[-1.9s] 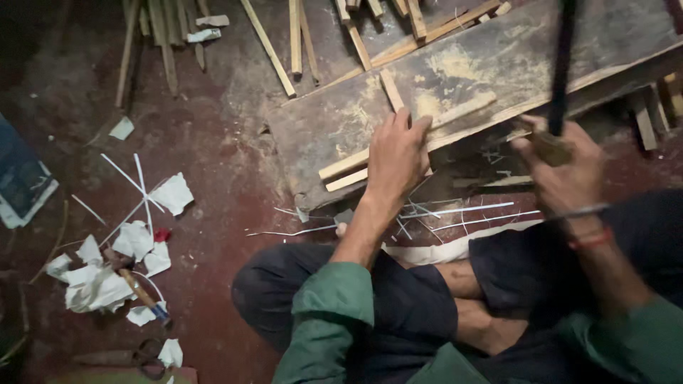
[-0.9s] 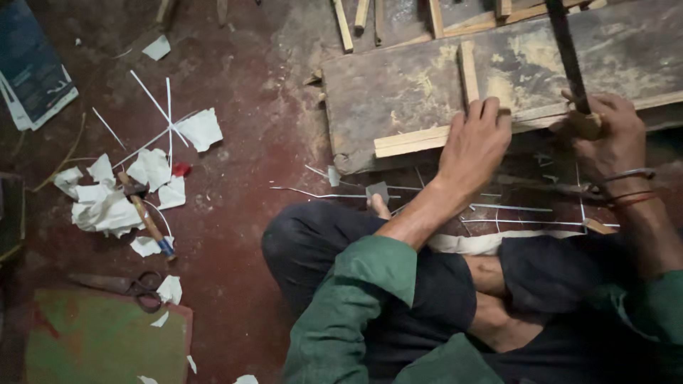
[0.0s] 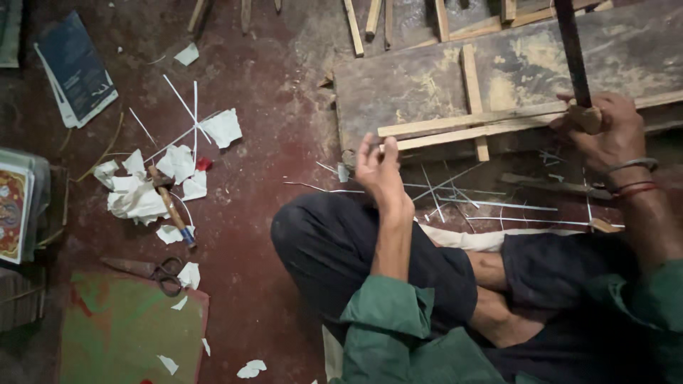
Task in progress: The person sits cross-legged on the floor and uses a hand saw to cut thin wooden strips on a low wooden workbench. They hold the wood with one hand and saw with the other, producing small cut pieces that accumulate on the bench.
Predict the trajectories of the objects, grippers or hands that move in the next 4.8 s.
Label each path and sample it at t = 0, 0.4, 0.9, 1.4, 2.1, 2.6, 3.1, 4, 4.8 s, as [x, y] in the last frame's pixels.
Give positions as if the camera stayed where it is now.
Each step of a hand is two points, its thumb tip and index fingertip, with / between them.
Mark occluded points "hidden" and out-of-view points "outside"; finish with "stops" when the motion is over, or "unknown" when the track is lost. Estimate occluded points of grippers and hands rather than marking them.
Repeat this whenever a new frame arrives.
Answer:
hand saw with wooden handle: [576, 73] [568, 76] [561, 75] [559, 75] [531, 74] [546, 82] [535, 87] [535, 82] [533, 79]
medium-length wooden strip: [470, 119] [467, 124] [465, 127] [463, 127] [457, 128] [474, 126] [476, 130] [469, 132] [471, 125]
left hand: [392, 140]/[372, 132] [392, 142]/[374, 136] [390, 145]/[372, 142] [389, 145]/[371, 141] [383, 147]/[366, 143] [417, 147]/[394, 124] [451, 152]/[471, 124] [446, 155]/[474, 121] [447, 150]/[468, 118]
right hand: [558, 124]/[559, 118] [558, 131]/[556, 108] [544, 129]/[555, 104] [545, 132]/[549, 103] [548, 122]/[552, 109] [559, 138]/[555, 106] [553, 135]/[546, 105] [535, 133]/[542, 118] [551, 128]/[548, 104]

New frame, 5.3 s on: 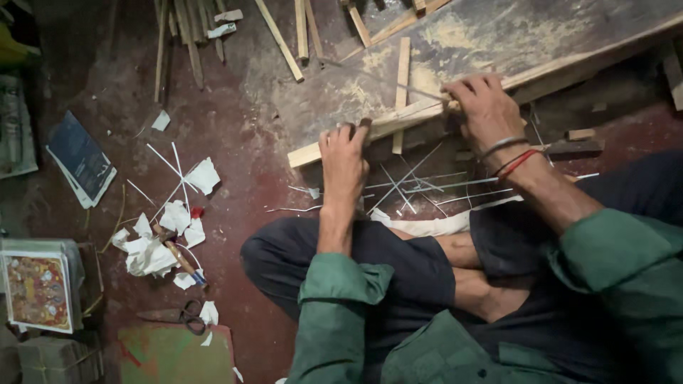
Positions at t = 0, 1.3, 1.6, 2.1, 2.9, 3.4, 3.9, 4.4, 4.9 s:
hand saw with wooden handle: [411, 89] [508, 78] [447, 81] [443, 84] [445, 86] [447, 86] [498, 188] [560, 179] [460, 56]
medium-length wooden strip: [374, 124] [364, 128] [366, 125] [361, 125] [362, 127] [363, 127] [368, 134] [341, 128] [291, 123]
long wooden strip: [506, 84] [478, 94] [481, 91] [471, 96] [473, 97] [471, 98] [504, 95] [509, 99] [471, 101]
left hand: [358, 149]/[368, 115] [428, 119]/[426, 92] [431, 114]/[426, 89] [431, 114]/[426, 90] [434, 116]/[428, 92] [434, 116]/[429, 92] [433, 125]/[438, 95] [394, 86]/[407, 76] [344, 88]/[338, 71]
right hand: [474, 123]/[452, 89] [484, 110]/[491, 98] [462, 115]/[472, 109] [447, 132]/[458, 125] [447, 124]/[458, 117] [451, 134]/[469, 117] [501, 229]/[512, 227] [546, 232]/[554, 220] [469, 107]/[478, 81]

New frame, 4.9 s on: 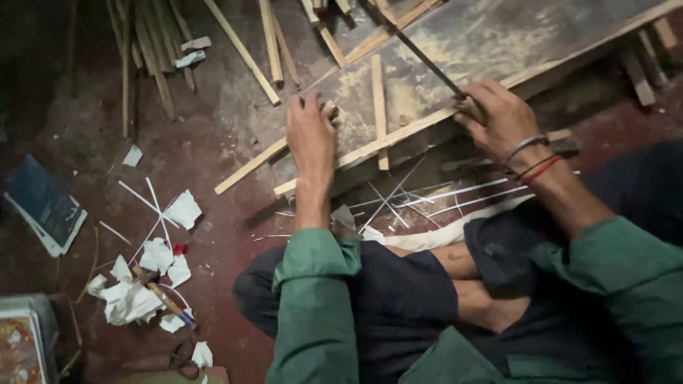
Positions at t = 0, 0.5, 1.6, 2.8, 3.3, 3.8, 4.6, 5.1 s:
hand saw with wooden handle: [435, 69] [425, 58] [414, 59] [401, 93] [406, 95] [408, 96] [409, 105] [415, 109]
long wooden strip: [450, 111] [437, 99] [427, 97] [430, 94] [427, 93] [430, 96] [423, 95] [429, 107]
short wooden stick: [380, 112] [380, 112] [367, 104] stops
left hand: [325, 110]/[317, 94] [381, 140]/[352, 101] [390, 124]/[381, 110] [395, 119]/[389, 110] [399, 115]/[390, 109] [400, 122]/[395, 109] [394, 133]/[392, 109] [397, 136]/[395, 108]
right hand: [450, 117]/[456, 92] [447, 101]/[450, 75] [442, 98]/[448, 73] [426, 134]/[418, 120] [431, 130]/[425, 122] [429, 125]/[425, 121] [437, 140]/[433, 137] [425, 132]/[424, 138]

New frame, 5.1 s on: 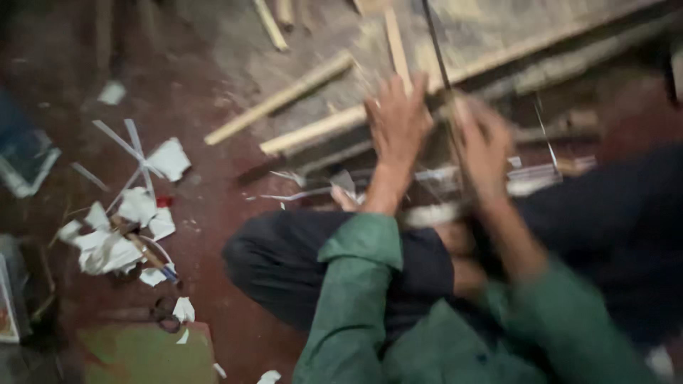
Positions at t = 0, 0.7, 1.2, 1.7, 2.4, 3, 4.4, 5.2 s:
hand saw with wooden handle: [444, 77] [441, 73] [433, 62] [446, 77] [429, 58] [436, 70] [437, 82] [442, 82]
long wooden strip: [457, 75] [457, 71] [460, 72] [463, 79] [447, 63] [450, 68] [440, 52] [459, 54]
left hand: [417, 105]/[420, 73] [418, 103]/[421, 79] [421, 110]/[422, 90] [418, 107]/[421, 79] [416, 108]/[415, 86] [414, 104]/[416, 85] [405, 90]/[404, 66] [408, 91]/[412, 60]
right hand: [453, 105]/[449, 111] [460, 122]/[453, 113] [463, 110]/[458, 108] [453, 115]/[462, 123] [452, 100]/[461, 110] [456, 110]/[483, 90] [469, 130]/[477, 132] [453, 104]/[455, 107]

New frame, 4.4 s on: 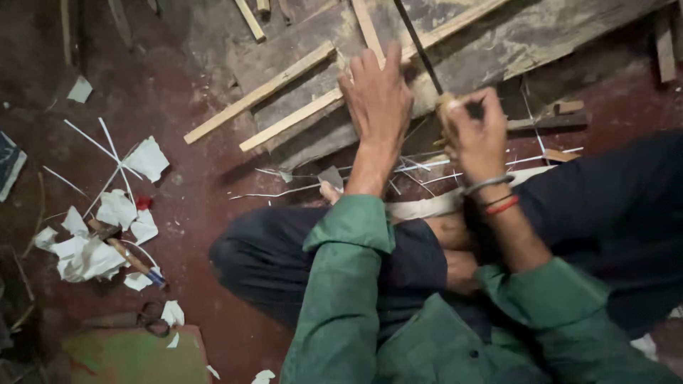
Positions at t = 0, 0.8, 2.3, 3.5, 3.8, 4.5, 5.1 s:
hand saw with wooden handle: [429, 69] [435, 69] [434, 62] [435, 82] [434, 90] [437, 91] [434, 80]
long wooden strip: [432, 37] [452, 39] [456, 58] [452, 50] [451, 54] [455, 38] [454, 44]
left hand: [396, 78]/[395, 52] [399, 79]/[403, 46] [402, 86]/[408, 52] [405, 86]/[409, 62] [402, 81]/[406, 49] stops
right hand: [462, 119]/[470, 121] [446, 92]/[448, 96] [451, 86]/[459, 77] [453, 106]/[464, 84] [445, 109]/[444, 97] [445, 93]/[447, 90] [454, 103]/[456, 106]

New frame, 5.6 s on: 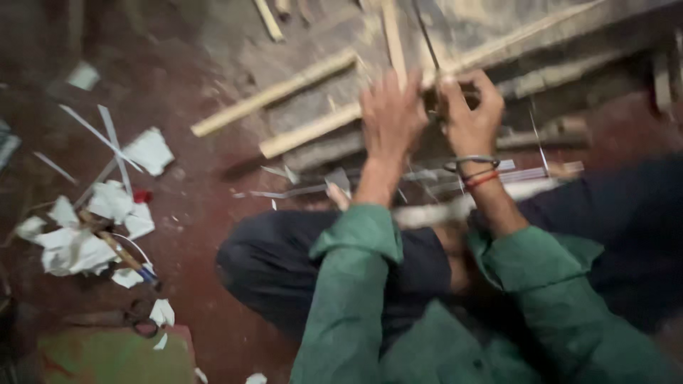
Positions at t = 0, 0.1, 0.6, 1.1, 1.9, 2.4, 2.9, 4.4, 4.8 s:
hand saw with wooden handle: [433, 58] [449, 100] [430, 67] [449, 113] [451, 102] [462, 107] [449, 98] [447, 70] [456, 116]
long wooden strip: [457, 64] [462, 71] [450, 55] [466, 72] [466, 66] [493, 62] [459, 51] [471, 72] [472, 72]
left hand: [422, 106]/[422, 81] [415, 94]/[423, 61] [421, 86]/[418, 73] [415, 100]/[419, 71] [421, 99]/[420, 74] [389, 70]/[382, 85] [395, 71]/[381, 90] [403, 85]/[386, 98] [404, 77]/[389, 89]
right hand: [448, 95]/[447, 105] [456, 125]/[455, 122] [461, 141]/[466, 151] [457, 141]/[463, 131] [473, 163]/[490, 145] [464, 157]/[474, 140] [464, 150]/[474, 142] [458, 107]/[472, 97] [454, 140]/[463, 112]

